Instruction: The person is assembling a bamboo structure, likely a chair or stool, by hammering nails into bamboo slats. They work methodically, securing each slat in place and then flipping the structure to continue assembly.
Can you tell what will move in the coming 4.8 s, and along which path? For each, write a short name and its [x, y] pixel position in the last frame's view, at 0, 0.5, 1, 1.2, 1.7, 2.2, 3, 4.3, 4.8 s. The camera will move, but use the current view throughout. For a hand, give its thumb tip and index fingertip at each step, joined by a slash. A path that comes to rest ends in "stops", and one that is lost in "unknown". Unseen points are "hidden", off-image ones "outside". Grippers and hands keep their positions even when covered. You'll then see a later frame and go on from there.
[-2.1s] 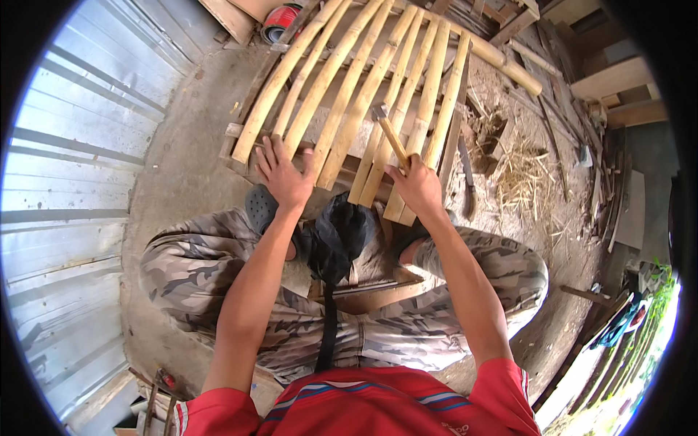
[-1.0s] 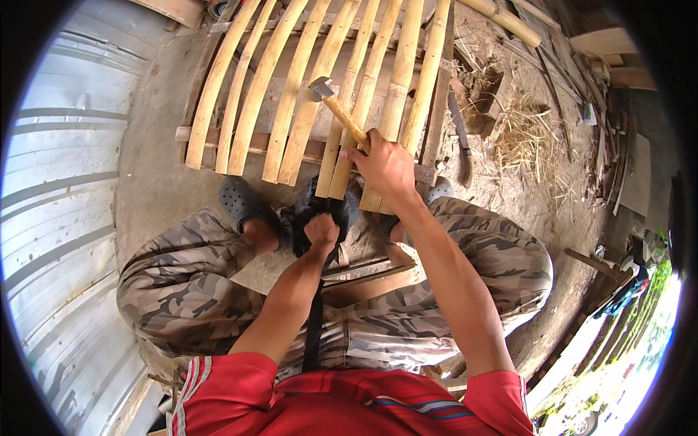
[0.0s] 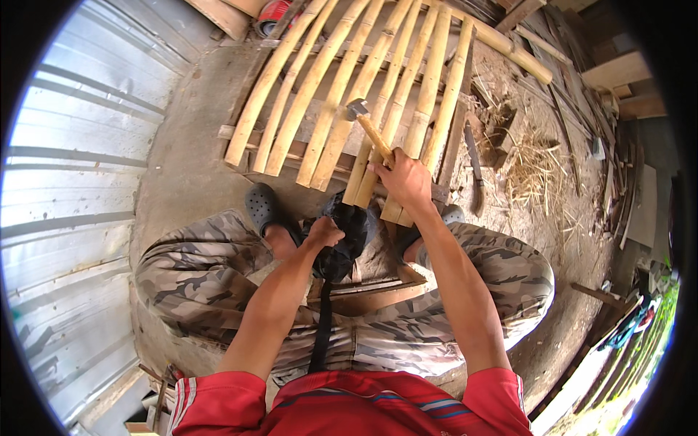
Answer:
hammer with wooden handle: [374, 136] [373, 134] [377, 139] [375, 138] [376, 139] [378, 139] [380, 140] [308, 152] [304, 148]
small metal nail: hidden [299, 205] [280, 155] [277, 151] [275, 146] [278, 145] [279, 145] [283, 140] [284, 140]
left hand: [340, 236]/[336, 236] [302, 213]/[302, 209] [280, 157]/[284, 151] [275, 149]/[277, 146] [274, 145]/[275, 142] [276, 145]/[276, 140] [277, 146]/[276, 141] stops
right hand: [370, 167]/[394, 162] [372, 164]/[394, 159] [375, 168]/[396, 163] [375, 168]/[396, 164] [375, 169]/[396, 168] [376, 168]/[397, 168] [376, 169]/[398, 167] [319, 176]/[332, 173] [314, 173]/[328, 170]

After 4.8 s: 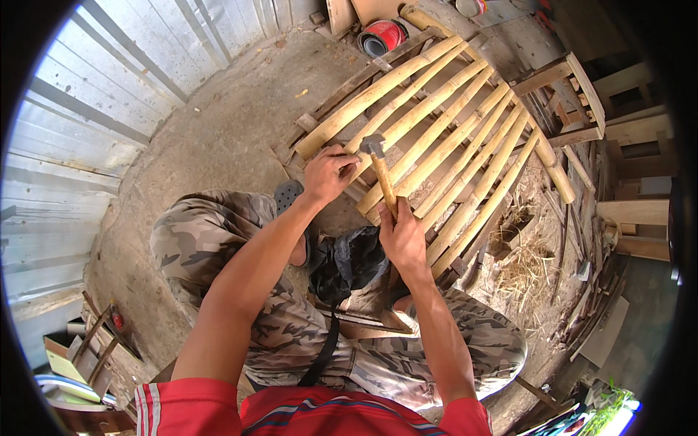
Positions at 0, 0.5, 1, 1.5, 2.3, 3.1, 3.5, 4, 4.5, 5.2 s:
left hand: [356, 165]/[355, 161] [355, 166]/[357, 162] [355, 165]/[356, 159] [357, 166]/[356, 158] [357, 164]/[355, 159] [354, 165]/[356, 159] [331, 143]/[326, 126] stops

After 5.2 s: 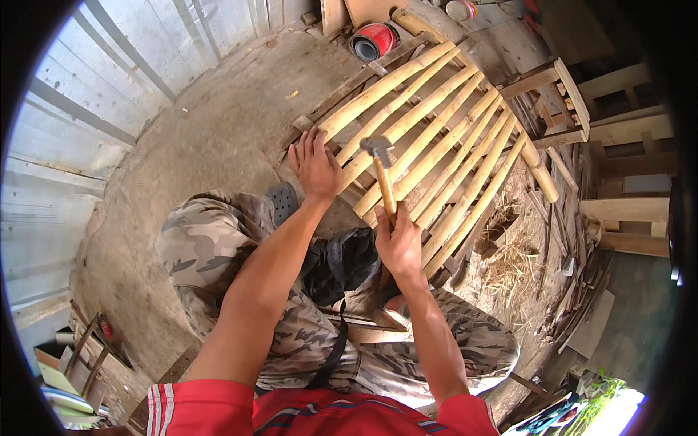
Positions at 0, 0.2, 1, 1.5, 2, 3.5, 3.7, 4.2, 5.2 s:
hammer with wooden handle: [384, 181] [382, 189] [393, 187] [368, 192] [370, 190] [397, 191] [405, 192] stops
left hand: [325, 151]/[322, 131] [327, 151]/[325, 132] [327, 151]/[323, 133] [327, 150]/[326, 131] [326, 150]/[323, 131] [346, 162]/[328, 136] [303, 164]/[282, 147] [344, 248]/[343, 245] [344, 263]/[337, 259]
right hand: [380, 209]/[392, 214] [376, 213]/[387, 219] [379, 210]/[389, 212] [362, 214]/[377, 220] [368, 215]/[381, 220] [397, 215]/[409, 218] [399, 215]/[413, 219] [394, 213]/[412, 217] [392, 214]/[410, 217]

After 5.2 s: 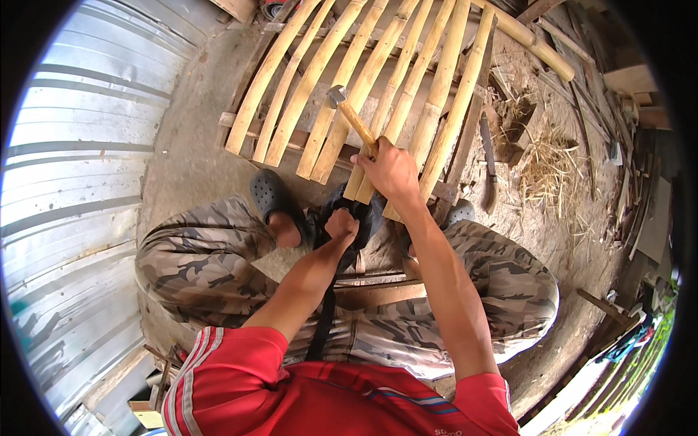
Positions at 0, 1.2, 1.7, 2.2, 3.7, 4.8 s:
left hand: [355, 221]/[348, 219] [357, 219]/[351, 218] [355, 219]/[349, 215] [346, 210]/[344, 206] [366, 223]/[364, 225] [353, 224]/[352, 224]

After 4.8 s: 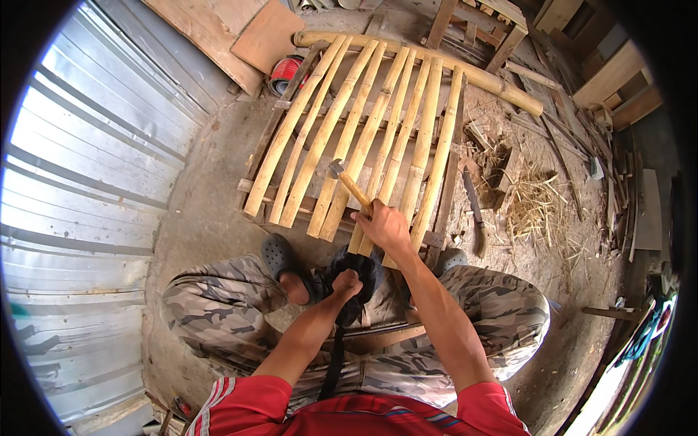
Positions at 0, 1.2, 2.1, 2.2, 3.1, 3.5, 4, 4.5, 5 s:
hammer with wooden handle: [354, 191] [360, 189] [366, 188] [366, 188] [323, 191] [310, 190] [307, 190] [305, 194] [312, 192]
left hand: [356, 283]/[355, 283] [312, 240]/[315, 234] [282, 195]/[277, 181] [281, 195]/[277, 182] [283, 195]/[273, 183] [285, 195]/[274, 185] [286, 195]/[275, 194] [286, 195]/[275, 196] [288, 197]/[279, 189]
right hand: [355, 215]/[375, 214] [357, 214]/[378, 214] [363, 213]/[385, 215] [363, 213]/[385, 214] [326, 212]/[348, 216] [314, 212]/[337, 216] [310, 213]/[330, 215] [309, 217]/[327, 218] [315, 213]/[334, 218]

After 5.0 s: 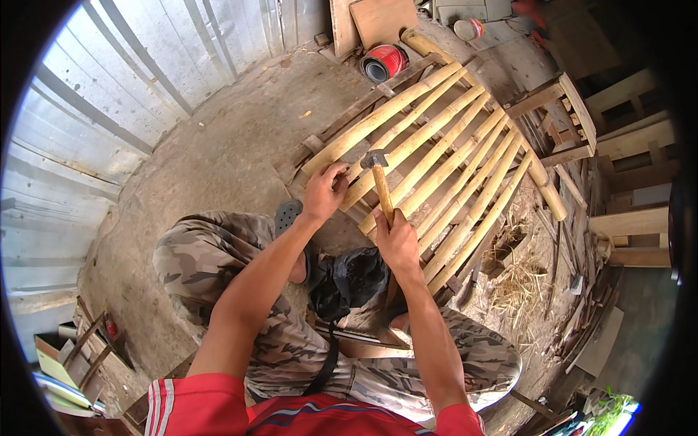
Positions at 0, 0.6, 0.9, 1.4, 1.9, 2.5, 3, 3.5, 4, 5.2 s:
hammer with wooden handle: [383, 190] [370, 190] [374, 190] [374, 192] [373, 191] [376, 182] [374, 189] [368, 193] [377, 176] [378, 183]
left hand: [349, 178]/[346, 166] [348, 178]/[346, 172] [348, 178]/[347, 172] [348, 178]/[347, 172] [348, 179]/[348, 172] [347, 179]/[350, 172] [347, 178]/[349, 172] [345, 179]/[350, 172] [344, 188]/[337, 185] [345, 186]/[338, 195]

